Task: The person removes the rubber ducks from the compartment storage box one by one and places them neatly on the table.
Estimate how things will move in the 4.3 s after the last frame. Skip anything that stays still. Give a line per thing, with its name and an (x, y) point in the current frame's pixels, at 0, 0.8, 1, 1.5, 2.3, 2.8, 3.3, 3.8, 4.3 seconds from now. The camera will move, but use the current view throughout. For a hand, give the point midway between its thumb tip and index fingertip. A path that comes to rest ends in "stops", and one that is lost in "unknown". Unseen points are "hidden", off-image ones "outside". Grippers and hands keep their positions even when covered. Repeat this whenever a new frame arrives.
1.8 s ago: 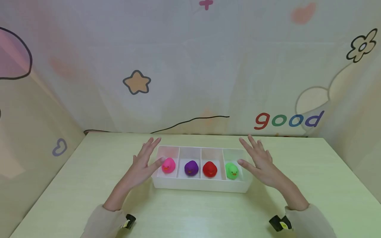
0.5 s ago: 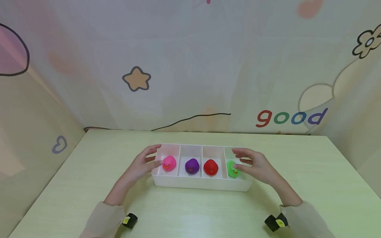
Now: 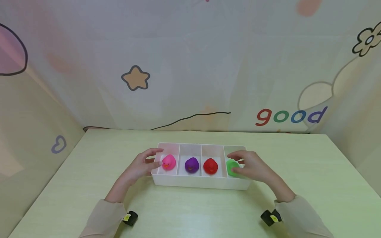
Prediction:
green rubber duck: (232, 168) (233, 169) (232, 169) (233, 165) (235, 149) (244, 137) (250, 136) (250, 139) (250, 142)
right hand: (229, 161) (230, 165) (230, 165) (230, 161) (236, 147) (245, 135) (250, 134) (249, 135) (250, 137)

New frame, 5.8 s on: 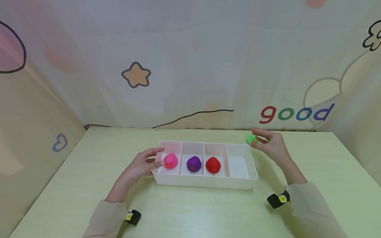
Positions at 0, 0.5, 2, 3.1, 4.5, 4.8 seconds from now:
red rubber duck: (213, 165) (213, 165) (213, 165) (212, 164) (230, 146) (237, 141)
right hand: (248, 135) (239, 142) (216, 159) (211, 162) (230, 142) (237, 138)

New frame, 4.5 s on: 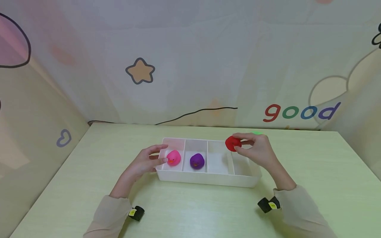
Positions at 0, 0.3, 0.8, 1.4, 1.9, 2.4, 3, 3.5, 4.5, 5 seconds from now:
red rubber duck: (233, 143) (241, 139) (256, 135) (268, 133) (272, 137) stops
right hand: (234, 140) (241, 136) (256, 130) (266, 129) (270, 132) (269, 134) (270, 136) (269, 136) (255, 134) (237, 141)

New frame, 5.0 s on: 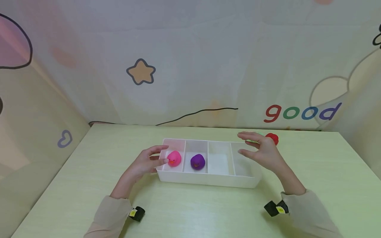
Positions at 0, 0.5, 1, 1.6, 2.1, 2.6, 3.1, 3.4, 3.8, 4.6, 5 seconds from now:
purple rubber duck: (198, 162) (198, 162) (198, 162) (198, 162) (196, 161) (196, 160) (199, 156) (202, 154) (211, 151) (243, 141) (257, 139)
right hand: (238, 142) (215, 152) (203, 156) (195, 158) (195, 159) (195, 158) (199, 154) (203, 152) (212, 149) (243, 139) (256, 137)

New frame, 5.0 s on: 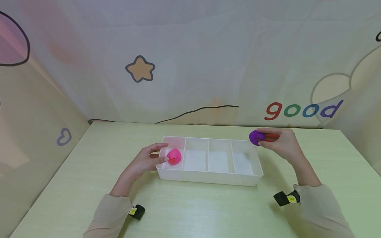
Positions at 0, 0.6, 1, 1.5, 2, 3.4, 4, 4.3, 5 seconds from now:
purple rubber duck: (257, 138) (264, 140) (263, 144) (262, 148) stops
right hand: (256, 135) (262, 138) (261, 141) (259, 145) (259, 146) (243, 141) (218, 144) (206, 145) (184, 151)

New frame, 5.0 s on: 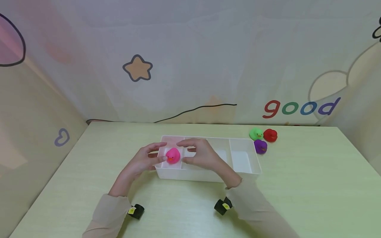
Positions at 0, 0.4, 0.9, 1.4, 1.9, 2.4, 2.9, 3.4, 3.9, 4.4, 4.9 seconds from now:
pink rubber duck: (173, 155) (173, 155) (171, 156) (170, 155) (170, 155) (172, 150) (179, 144) (197, 140) (217, 139) (235, 140) (256, 139)
right hand: (182, 150) (176, 151) (171, 153) (174, 155) (171, 155) (174, 149) (180, 143) (199, 139) (217, 139) (236, 138) (256, 137)

